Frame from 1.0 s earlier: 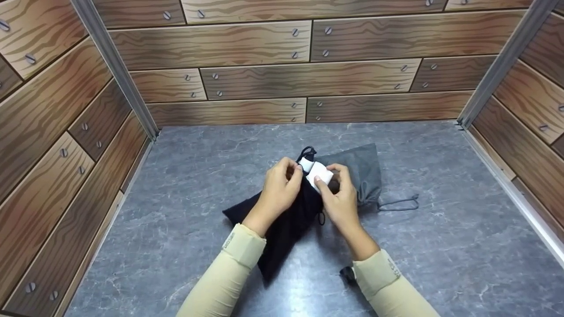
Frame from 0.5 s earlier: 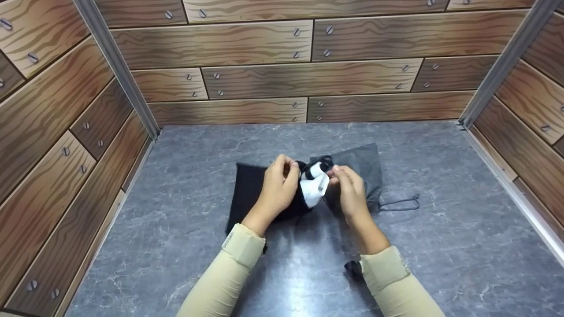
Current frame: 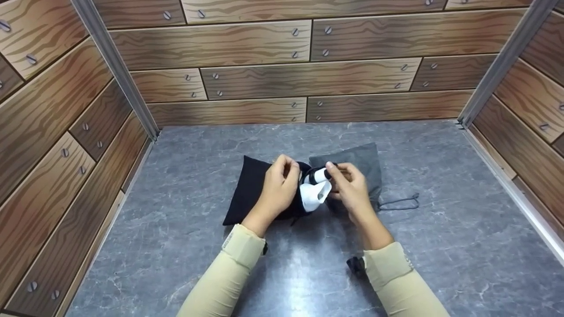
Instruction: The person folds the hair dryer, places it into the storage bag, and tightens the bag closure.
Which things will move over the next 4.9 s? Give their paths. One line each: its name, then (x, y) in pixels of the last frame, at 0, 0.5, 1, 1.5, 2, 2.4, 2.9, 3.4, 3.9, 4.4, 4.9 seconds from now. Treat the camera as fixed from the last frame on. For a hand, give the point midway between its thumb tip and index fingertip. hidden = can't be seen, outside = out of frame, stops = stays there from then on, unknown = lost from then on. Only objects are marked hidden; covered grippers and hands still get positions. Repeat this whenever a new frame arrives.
black drawstring bag: (263, 191) (261, 190) (262, 195) (263, 198) (263, 199) (269, 197) (280, 198) (287, 200) (293, 202) (294, 194) (298, 190)
white folding hair dryer: (316, 189) (312, 193) (313, 197) (317, 200) (316, 202) (312, 204) (308, 203) (314, 203) (317, 203) (319, 203) (322, 196)
left hand: (305, 171) (307, 172) (307, 174) (308, 175) (308, 176) (305, 174) (305, 173) (313, 176) (320, 188) (302, 232) (301, 214)
right hand: (337, 171) (329, 175) (327, 175) (331, 178) (331, 179) (331, 181) (327, 180) (332, 184) (339, 187) (341, 184) (350, 180)

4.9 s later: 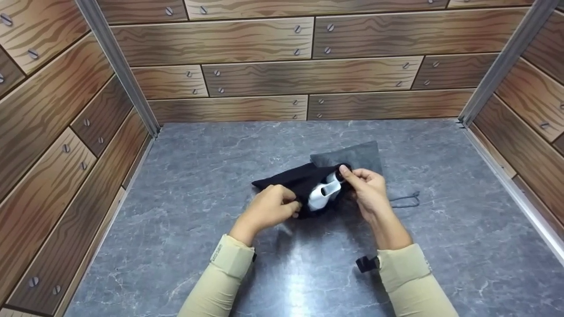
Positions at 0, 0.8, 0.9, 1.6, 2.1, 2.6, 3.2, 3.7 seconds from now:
black drawstring bag: (300, 187) (311, 185) (311, 185) (310, 188) (306, 187) (304, 185) (304, 183) hidden
white folding hair dryer: (323, 193) (320, 182) (321, 181) (325, 195) (322, 192) (321, 193) (322, 192) hidden
left hand: (302, 211) (298, 186) (292, 186) (275, 193) (264, 195) (253, 199) (237, 197) unknown
right hand: (351, 177) (351, 177) (352, 176) (371, 191) (376, 193) (385, 195) (393, 194) unknown

